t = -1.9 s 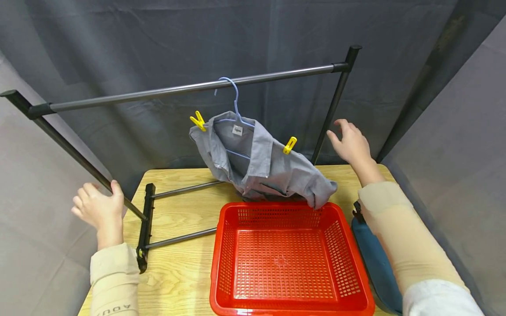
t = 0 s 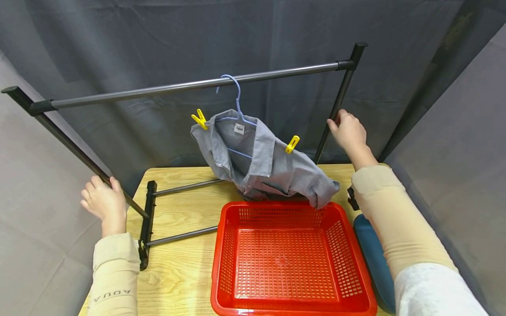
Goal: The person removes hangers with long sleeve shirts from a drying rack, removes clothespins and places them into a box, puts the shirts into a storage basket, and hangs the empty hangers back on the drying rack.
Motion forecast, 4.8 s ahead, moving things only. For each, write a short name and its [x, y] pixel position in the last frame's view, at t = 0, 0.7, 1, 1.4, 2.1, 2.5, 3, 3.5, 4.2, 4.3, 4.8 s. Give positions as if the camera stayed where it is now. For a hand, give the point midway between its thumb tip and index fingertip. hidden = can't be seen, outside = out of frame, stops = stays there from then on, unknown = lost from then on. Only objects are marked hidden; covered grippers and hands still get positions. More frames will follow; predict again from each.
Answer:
black metal drying rack: [209, 83] [213, 82] [214, 81] [216, 80] [220, 78] [221, 78] [225, 77] [231, 75] [235, 73] stops
light blue hanger: [241, 118] [242, 117] [243, 117] [243, 116] [245, 115] [246, 114] [249, 114] [253, 112] stops
yellow clothespin: [201, 119] [201, 118] [201, 117] [201, 117] [202, 115] [203, 115] [206, 113] [208, 110] stops
left hand: [116, 177] [119, 174] [120, 173] [122, 173] [125, 169] [127, 168] [131, 165] [137, 160] [142, 158] stops
right hand: [338, 122] [340, 123] [342, 123] [343, 122] [346, 121] [347, 122] [351, 122] [357, 123] [360, 123] stops

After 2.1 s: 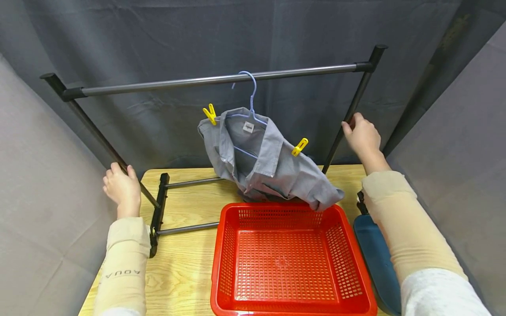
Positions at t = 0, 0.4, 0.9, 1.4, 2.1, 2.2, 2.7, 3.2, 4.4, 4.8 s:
black metal drying rack: [229, 79] [230, 78] [235, 77] [240, 76] [244, 74] stops
light blue hanger: [253, 115] [254, 115] [256, 114] [260, 113] stops
yellow clothespin: [210, 114] [211, 114] [214, 113] [216, 110] stops
left hand: [134, 165] [135, 164] [140, 161] [146, 157] [150, 155] [151, 155] [152, 153] [171, 166] [156, 153] [156, 153]
right hand: [352, 124] [353, 125] [357, 125] [363, 126] [366, 127] stops

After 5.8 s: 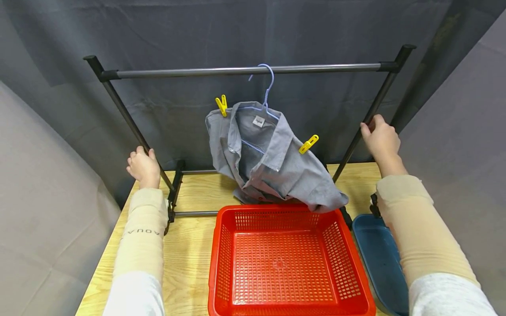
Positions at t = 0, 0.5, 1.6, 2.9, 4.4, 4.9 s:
left hand: [157, 149] [158, 150] [152, 139] stops
right hand: [371, 126] [371, 126] [371, 126] [356, 129] [319, 165] [319, 163]

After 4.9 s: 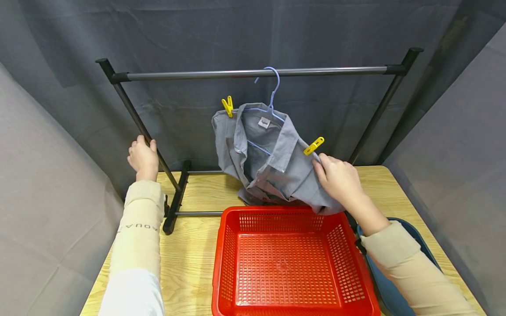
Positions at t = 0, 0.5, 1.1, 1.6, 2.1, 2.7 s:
light blue hanger: [271, 110] [272, 109] [272, 107] [280, 97] [284, 104] [296, 131]
yellow clothespin: [315, 146] [315, 144] [319, 140] [329, 136] [338, 144] [355, 170]
yellow clothespin: [229, 107] [228, 108] [229, 106] [235, 93] [231, 95] [226, 118]
right hand: [324, 165] [326, 164] [331, 159] [338, 155] [345, 161] [355, 178]

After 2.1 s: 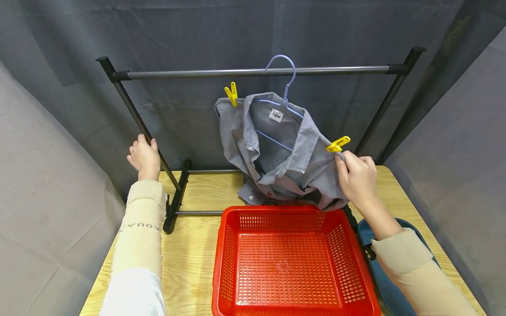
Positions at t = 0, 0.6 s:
gray long sleeve shirt: [287, 160] [285, 172]
light blue hanger: [285, 104] [296, 131]
yellow clothespin: [338, 144] [356, 170]
yellow clothespin: [232, 95] [227, 118]
right hand: [346, 161] [356, 178]

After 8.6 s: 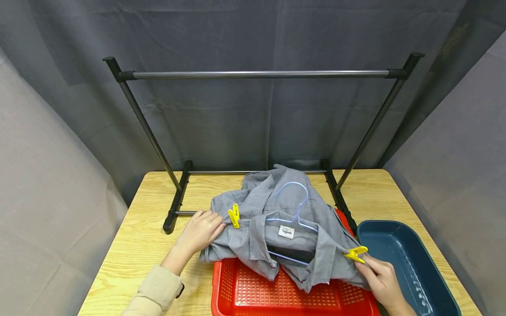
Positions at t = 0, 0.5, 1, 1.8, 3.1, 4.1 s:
right hand: [362, 262] [359, 258] [362, 258] [359, 249] [363, 247] [370, 242]

